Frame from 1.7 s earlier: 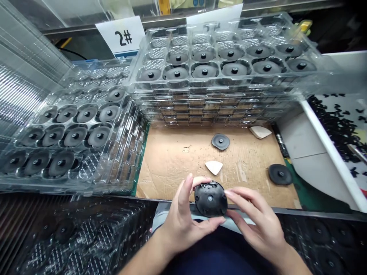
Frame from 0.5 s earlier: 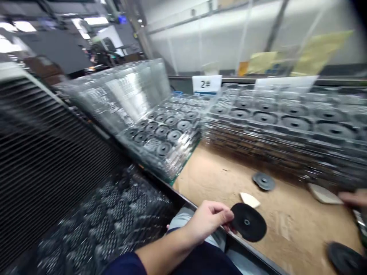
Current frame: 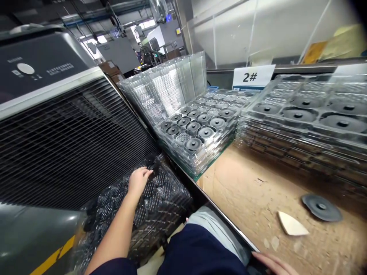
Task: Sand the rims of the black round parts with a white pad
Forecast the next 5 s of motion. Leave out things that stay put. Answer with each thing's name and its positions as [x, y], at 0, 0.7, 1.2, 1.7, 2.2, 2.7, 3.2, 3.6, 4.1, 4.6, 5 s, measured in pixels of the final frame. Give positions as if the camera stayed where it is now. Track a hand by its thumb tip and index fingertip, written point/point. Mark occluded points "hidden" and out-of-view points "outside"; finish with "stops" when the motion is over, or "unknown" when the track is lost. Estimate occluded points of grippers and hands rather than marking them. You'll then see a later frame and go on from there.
black round part: [151, 169] [163, 174] stops
black round part: hidden [297, 267] [280, 236] [258, 214] [256, 212] [253, 202] [277, 215] [288, 220] [291, 228] [294, 237] [294, 232]
white triangular pad: [292, 225] [292, 225] [292, 225] [292, 225] [292, 225] [285, 219] [280, 236] [285, 225] [282, 219] [311, 223] [330, 251]
left hand: [154, 168]/[153, 165] [227, 202]/[232, 188] [267, 220]/[284, 217] [245, 197]/[272, 218] [242, 197]/[269, 216] [248, 194]/[249, 193] [285, 221]/[282, 209] [295, 232]/[292, 215] unknown

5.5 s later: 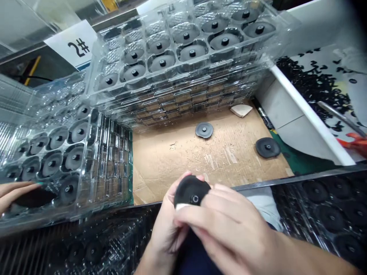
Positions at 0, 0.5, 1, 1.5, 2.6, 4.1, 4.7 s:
black round part: [200, 191] [210, 187] [212, 172] [226, 172] [183, 237] [206, 205] [203, 199]
white triangular pad: [183, 208] [243, 170] [260, 183] [266, 184] [134, 223] hidden [225, 174]
right hand: [203, 211]/[181, 205] [244, 169]/[236, 160] [248, 184]/[232, 181] [256, 189]/[228, 184] [172, 225]/[151, 222] [206, 192]/[185, 201] [224, 170]/[216, 163]

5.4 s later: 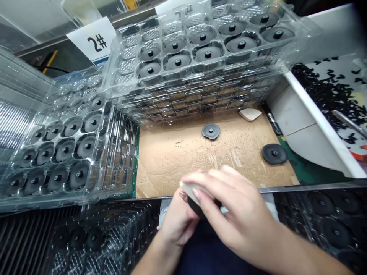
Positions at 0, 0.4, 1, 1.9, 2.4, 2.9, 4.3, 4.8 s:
black round part: [200, 205] [205, 201] [199, 203] [188, 193] [204, 204] [207, 203] [235, 189] [230, 179]
white triangular pad: [192, 191] [202, 179] [201, 163] [186, 204] [195, 182] [212, 161] [249, 156] [262, 159]
left hand: [201, 204]/[201, 178] [196, 215]/[203, 175] [192, 210]/[205, 179] [188, 205]/[193, 176] [201, 207]/[207, 174] [207, 212]/[211, 180] [229, 198]/[228, 164] [226, 186]/[222, 161]
right hand: [197, 193]/[182, 189] [220, 196]/[201, 190] [207, 165]/[194, 160] [186, 199]/[172, 203] [217, 193]/[197, 188] [225, 166]/[208, 164] [254, 158]/[242, 158] [260, 160]/[250, 148]

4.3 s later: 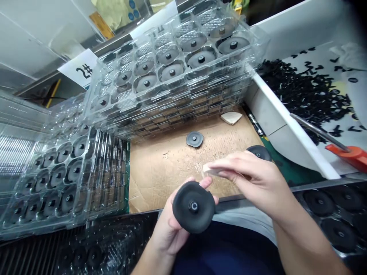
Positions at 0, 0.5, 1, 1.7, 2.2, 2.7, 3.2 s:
black round part: [194, 207] [194, 195] [163, 209] [120, 229] [131, 221] [151, 215] [148, 201]
white triangular pad: [212, 169] [223, 172] [151, 222] [179, 178] stops
left hand: [179, 220]/[195, 178] [183, 205]/[191, 174] [164, 217]/[174, 189] [98, 245]/[132, 202] [138, 237]/[112, 199] [167, 231]/[118, 195] [138, 210]/[147, 200]
right hand: [217, 171]/[204, 172] [221, 173]/[212, 161] [158, 230]/[145, 229] [178, 177]/[174, 173] [169, 187]/[165, 184] [164, 211]/[162, 204] [151, 181]/[156, 181]

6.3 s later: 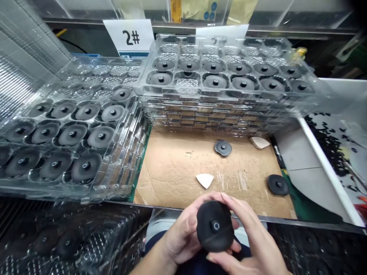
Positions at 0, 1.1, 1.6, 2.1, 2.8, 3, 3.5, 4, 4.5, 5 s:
black round part: [215, 226] [254, 211] [251, 210] [191, 199] [186, 205] [187, 204] [207, 210] [216, 217] [203, 205] [190, 198]
white triangular pad: [205, 180] [205, 180] [205, 180] [201, 180] [180, 186] [179, 214] [207, 189] [221, 179] [214, 189] [212, 189]
left hand: [196, 219]/[222, 200] [239, 200]/[262, 197] [238, 202]/[257, 199] [182, 200]/[185, 184] [190, 206]/[189, 186] [193, 210]/[189, 187] [208, 212]/[206, 185] [215, 225]/[215, 193] [187, 211]/[199, 186] [184, 207]/[184, 179]
right hand: [212, 248]/[223, 195] [253, 227]/[267, 186] [249, 228]/[260, 187] [204, 181]/[200, 174] [188, 204]/[173, 194] [194, 218]/[176, 211] [223, 202]/[201, 201] [229, 187]/[214, 181] [216, 193]/[212, 181] [209, 192]/[202, 185]

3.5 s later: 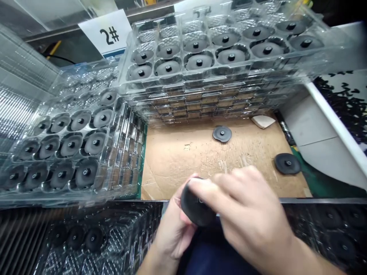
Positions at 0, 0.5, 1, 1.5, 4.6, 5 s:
black round part: [198, 202] [209, 208] [195, 198] [183, 191] hidden [183, 187]
white triangular pad: [196, 182] [212, 168] [216, 178] [210, 179] [172, 175] [189, 176]
left hand: [196, 205]/[198, 176] [203, 217]/[209, 184] [177, 205]/[192, 179] [174, 202]/[178, 173] unknown
right hand: [209, 194]/[189, 194] [219, 176]/[203, 172] [218, 182]/[213, 170] [206, 182]/[199, 177] [197, 183]/[180, 179] [199, 180]/[186, 175]

